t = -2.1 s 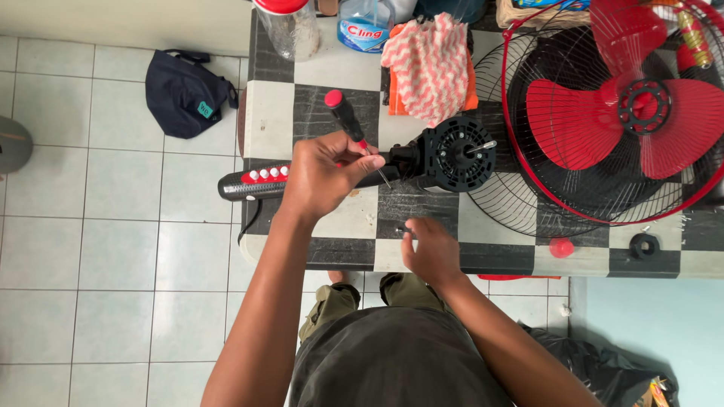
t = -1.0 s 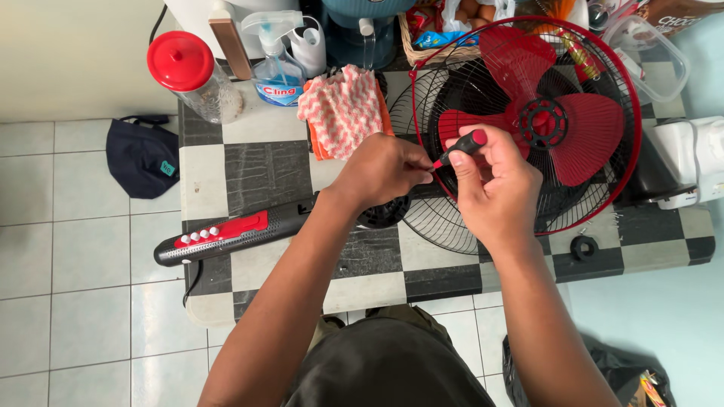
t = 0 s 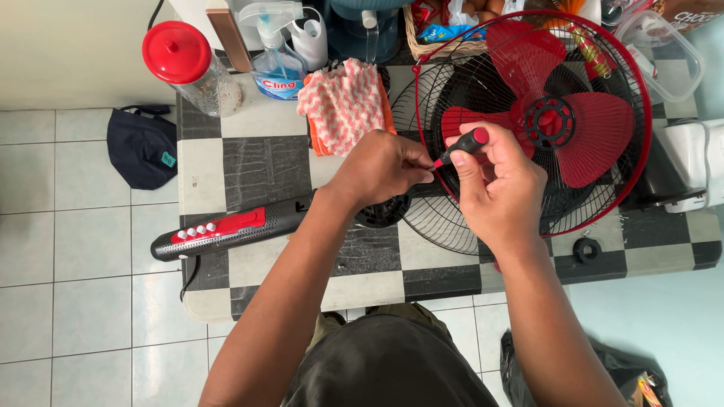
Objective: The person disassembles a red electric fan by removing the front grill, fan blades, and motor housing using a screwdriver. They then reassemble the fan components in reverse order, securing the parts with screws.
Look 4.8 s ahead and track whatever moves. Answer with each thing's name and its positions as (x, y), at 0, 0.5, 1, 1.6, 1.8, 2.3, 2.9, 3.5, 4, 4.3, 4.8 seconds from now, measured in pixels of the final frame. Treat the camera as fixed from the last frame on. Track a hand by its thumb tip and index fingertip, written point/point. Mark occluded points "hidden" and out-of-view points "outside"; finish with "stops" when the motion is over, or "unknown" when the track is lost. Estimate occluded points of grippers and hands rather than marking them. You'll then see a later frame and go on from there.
left hand: (429, 180)/(430, 168) (429, 181)/(430, 168) (428, 180)/(429, 169) (431, 182)/(428, 170) (428, 182)/(429, 169) (427, 181)/(432, 167) (429, 185)/(431, 170) (432, 178)/(426, 167) (438, 180)/(433, 160) (438, 176)/(437, 159) (431, 175)/(443, 154)
right hand: (458, 149)/(466, 127) (457, 150)/(465, 127) (454, 149)/(462, 130) (460, 142)/(485, 127) (456, 141)/(484, 135) (462, 135)/(484, 130) (457, 140)/(469, 119) (449, 148)/(460, 120) (451, 148)/(461, 123) (447, 152)/(456, 118) (454, 148)/(461, 117)

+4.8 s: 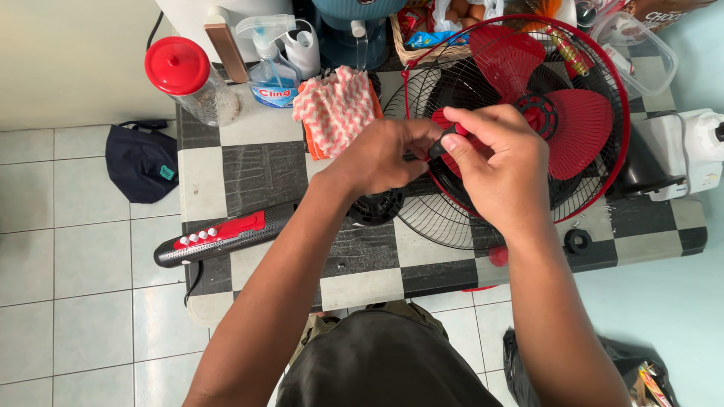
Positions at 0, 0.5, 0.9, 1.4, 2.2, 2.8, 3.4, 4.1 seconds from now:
red and black screwdriver: (438, 147) (436, 146) (438, 146) (442, 146) (471, 147) (484, 156) (411, 164) (393, 164)
left hand: (426, 167)/(436, 148) (426, 170)/(424, 152) (422, 171)/(424, 158) (421, 173)/(417, 162) (398, 189)/(404, 179) (366, 262)/(369, 255) (345, 248)/(351, 244) (346, 201)/(340, 182)
right hand: (445, 139)/(450, 108) (446, 141)/(454, 104) (445, 140)/(453, 104) (439, 144)/(460, 105) (484, 133)/(491, 116) (512, 129)/(515, 113) (420, 159)/(426, 134) (394, 160)/(397, 138)

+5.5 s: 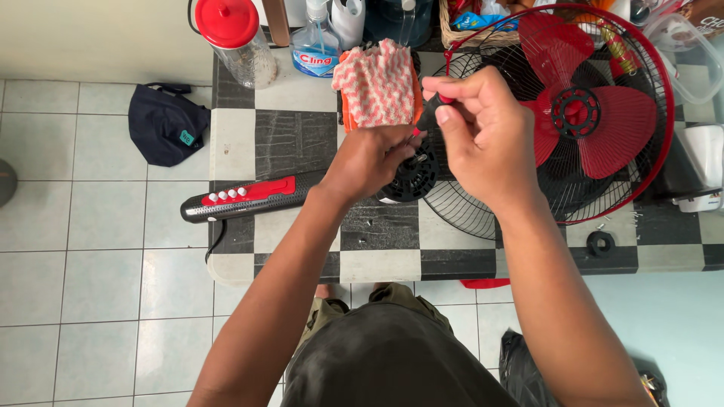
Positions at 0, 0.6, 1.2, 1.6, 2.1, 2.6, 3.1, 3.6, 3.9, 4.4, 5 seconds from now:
red and black screwdriver: (427, 120) (432, 120) (429, 121) (437, 119) (471, 118) (482, 113) (460, 116) (461, 115) (462, 114) (458, 109) (454, 104)
small metal screw: hidden hidden hidden (390, 162) hidden hidden hidden (367, 221) stops
left hand: (410, 152)/(414, 138) (414, 151)/(415, 134) (407, 157)/(403, 144) (386, 177)/(390, 158) (370, 206)/(375, 195) (360, 227)/(362, 224) (355, 210)/(354, 210) (371, 158)/(375, 146) (372, 176)/(377, 155) (406, 138)/(415, 120) (445, 126)/(436, 121)
right hand: (437, 108)/(444, 95) (434, 95)/(449, 81) (426, 111)/(439, 92) (445, 101)/(457, 85) (494, 90)/(502, 80) (508, 93)/(515, 83) (473, 102)/(482, 88) (472, 100)/(482, 88) (472, 100)/(481, 86) (467, 96)/(488, 74) (457, 100)/(473, 76)

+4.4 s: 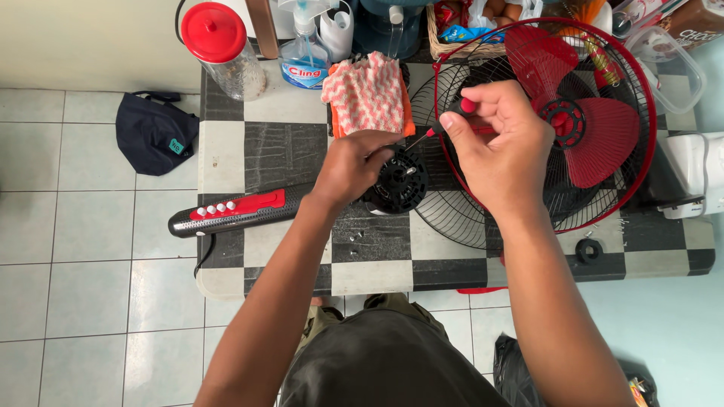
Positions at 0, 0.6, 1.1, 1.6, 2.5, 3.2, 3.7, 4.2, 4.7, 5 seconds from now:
left hand: (390, 153)/(398, 135) (426, 142)/(418, 137) (430, 143)/(421, 133) (429, 141)/(430, 122) (422, 137)/(417, 127) (432, 144)/(428, 127) (429, 141)/(417, 130) (431, 137)/(424, 126) (437, 139)/(426, 121) (423, 141)/(424, 123)
right hand: (446, 114)/(465, 93) (436, 119)/(450, 95) (441, 113)/(447, 89) (438, 115)/(442, 89) (431, 109)/(443, 84) (438, 104)/(441, 89) (432, 109)/(431, 80) (437, 104)/(447, 77) (433, 105)/(440, 80) (434, 108)/(439, 75)

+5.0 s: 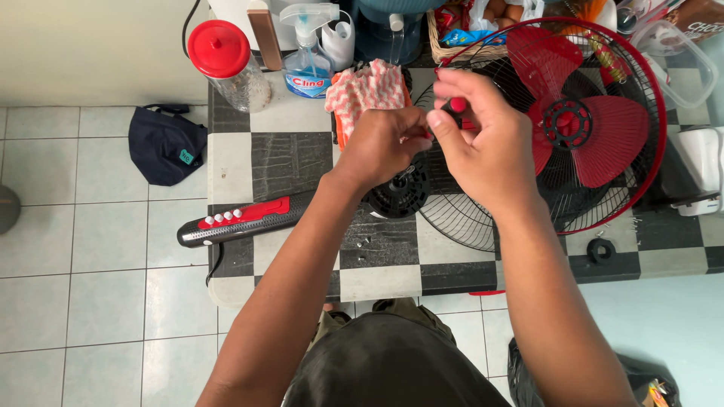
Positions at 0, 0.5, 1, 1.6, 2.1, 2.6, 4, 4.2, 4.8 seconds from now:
red and black screwdriver: (437, 124) (433, 127) (446, 129) (510, 132) (477, 202) stops
small metal screw: hidden hidden (397, 164) hidden hidden (358, 247) stops
left hand: (426, 145)/(427, 128) (429, 149)/(427, 133) (388, 170)/(397, 158) (354, 232)/(357, 223) (350, 238)/(344, 215) (318, 214)/(326, 190) (311, 207)/(321, 181) (311, 205)/(319, 179) (312, 212)/(318, 189)
right hand: (437, 114)/(441, 81) (431, 120)/(437, 93) (459, 109)/(464, 92) (496, 136)/(510, 122) (395, 229)/(425, 148) (406, 230)/(418, 152) (407, 230)/(415, 149) (406, 229)/(419, 148) (402, 227)/(425, 145)

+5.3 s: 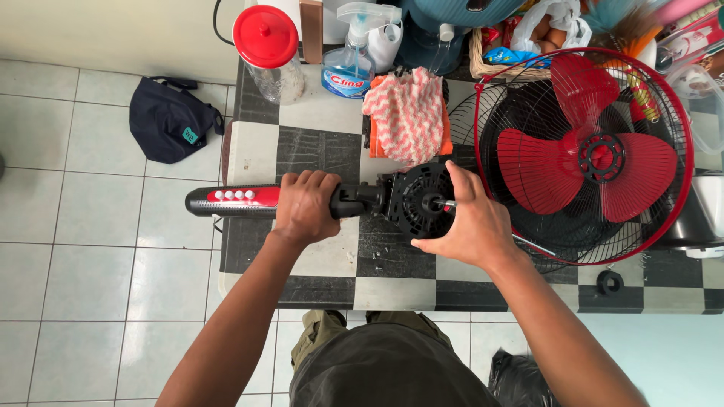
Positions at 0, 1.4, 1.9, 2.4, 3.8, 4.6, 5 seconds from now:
left hand: (329, 209)/(335, 183) (327, 212)/(333, 192) (334, 219)/(343, 196) (338, 214)/(350, 190) (334, 197)/(347, 181) (327, 214)/(337, 183) (325, 207)/(338, 176)
right hand: (417, 244)/(454, 158) (417, 244)/(445, 163) (434, 231)/(455, 170) (446, 210)/(451, 173) (425, 247)/(476, 197) (421, 242)/(448, 166) (417, 240)/(446, 164)

